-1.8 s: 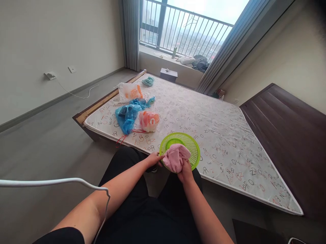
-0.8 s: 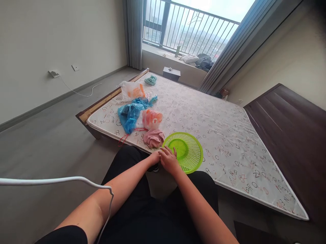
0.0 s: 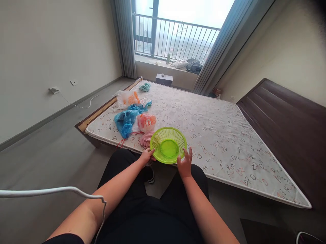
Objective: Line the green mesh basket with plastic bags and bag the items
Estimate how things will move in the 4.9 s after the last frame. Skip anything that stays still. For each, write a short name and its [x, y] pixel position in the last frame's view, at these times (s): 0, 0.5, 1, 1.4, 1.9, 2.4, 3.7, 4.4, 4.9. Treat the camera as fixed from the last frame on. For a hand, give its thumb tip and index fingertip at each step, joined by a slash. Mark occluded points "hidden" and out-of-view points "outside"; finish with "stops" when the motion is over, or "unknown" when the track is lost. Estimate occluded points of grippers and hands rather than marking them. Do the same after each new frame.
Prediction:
green mesh basket: [169, 145] [175, 145] [178, 142] stops
white plastic bag with orange print: [146, 122] [146, 122] [146, 122] [146, 122] [146, 122] [146, 122] [152, 120] [154, 185] [159, 184]
left hand: [157, 148]/[156, 150] [160, 148]/[159, 148] [152, 149]/[151, 150] [155, 151]/[154, 151] [155, 152]/[154, 151] [154, 149]/[154, 149] [143, 106]/[145, 102] [158, 173]/[163, 171] [156, 175]/[159, 172]
right hand: [180, 156]/[183, 148] [186, 158]/[189, 150] [190, 161]/[194, 154] [182, 171]/[181, 169] [188, 172]/[186, 167] [204, 203]/[199, 194] [199, 206]/[194, 203] [155, 174]/[154, 177] [167, 170]/[168, 172]

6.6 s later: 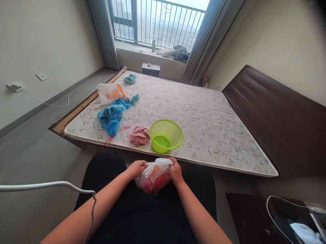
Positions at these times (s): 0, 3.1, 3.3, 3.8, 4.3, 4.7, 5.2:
white plastic bag with orange print: [154, 176] [146, 165] [142, 162] [164, 60] [140, 129] stops
red plastic bag: hidden [137, 129] [136, 130] [134, 130] [129, 134] stops
left hand: [148, 165]/[147, 167] [139, 130]/[135, 128] [133, 133]/[128, 131] [135, 133]/[134, 129] unknown
right hand: [170, 162]/[168, 161] [159, 172]/[157, 170] [152, 168]/[148, 165] [137, 98]/[133, 86] [136, 147]/[134, 136] [140, 166]/[133, 161] [147, 171]/[141, 171]

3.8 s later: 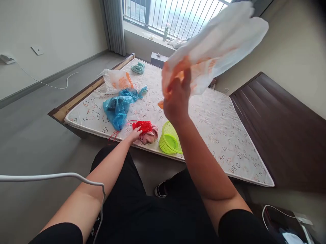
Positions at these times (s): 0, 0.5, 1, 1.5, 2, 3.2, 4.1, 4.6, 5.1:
white plastic bag with orange print: [209, 54] [150, 127] stops
red plastic bag: [143, 126] [136, 130] stops
large blue plastic bag: [117, 111] [117, 111] [117, 111] [118, 114] [132, 147] [143, 174] [148, 157] [159, 170] [157, 173]
right hand: [163, 95]/[161, 80] [144, 144]/[141, 132] [149, 167]/[141, 161] [155, 172]/[149, 171] [144, 164]/[144, 157] [129, 220]/[138, 210] [183, 143]/[179, 143] [161, 181]/[159, 178] [166, 151]/[162, 149]

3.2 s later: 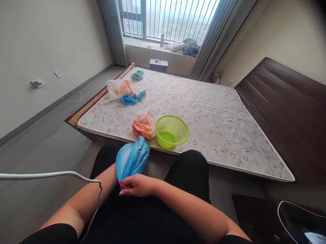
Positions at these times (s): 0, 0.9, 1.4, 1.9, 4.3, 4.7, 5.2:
large blue plastic bag: [132, 160] [142, 149] [148, 158] [149, 162] [116, 126] stops
right hand: [120, 195]/[129, 190] [173, 135]/[170, 135] [150, 168]/[151, 166] [157, 142]/[154, 141] unknown

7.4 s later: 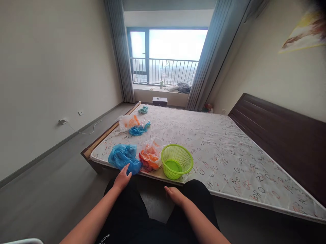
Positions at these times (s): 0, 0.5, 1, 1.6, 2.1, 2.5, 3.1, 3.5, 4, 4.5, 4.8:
white plastic bag with orange print: [151, 155] [151, 155] [151, 155] [151, 155] [151, 155] [151, 155] [151, 155] [151, 155] [151, 152] [152, 148] [153, 145]
left hand: [130, 173]/[130, 164] [134, 175]/[134, 178] unknown
right hand: [163, 186]/[168, 199] [166, 188]/[172, 199] [182, 182]/[187, 189] [230, 196]/[233, 207] [243, 200]/[247, 213] [235, 194]/[237, 207] [227, 190]/[230, 204] [219, 190]/[222, 203] [205, 191]/[205, 196] [193, 187]/[192, 191] [168, 178]/[165, 176]

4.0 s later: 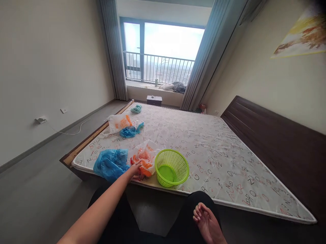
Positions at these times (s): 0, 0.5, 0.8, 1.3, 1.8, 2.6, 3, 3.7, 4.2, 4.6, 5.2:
white plastic bag with orange print: [144, 159] [145, 155] [145, 152] [148, 178] [155, 179] [170, 168] [185, 156] [176, 160] [174, 164] [174, 168] [175, 169]
right hand: [202, 205]/[201, 210] [189, 201]/[188, 204] [162, 192]/[159, 187] [158, 205]/[156, 195] [159, 207]/[156, 197] [177, 186]/[175, 182] [185, 164]/[184, 162] [182, 172]/[185, 177] [172, 192]/[166, 182] [167, 191]/[159, 186] [173, 193]/[168, 184]

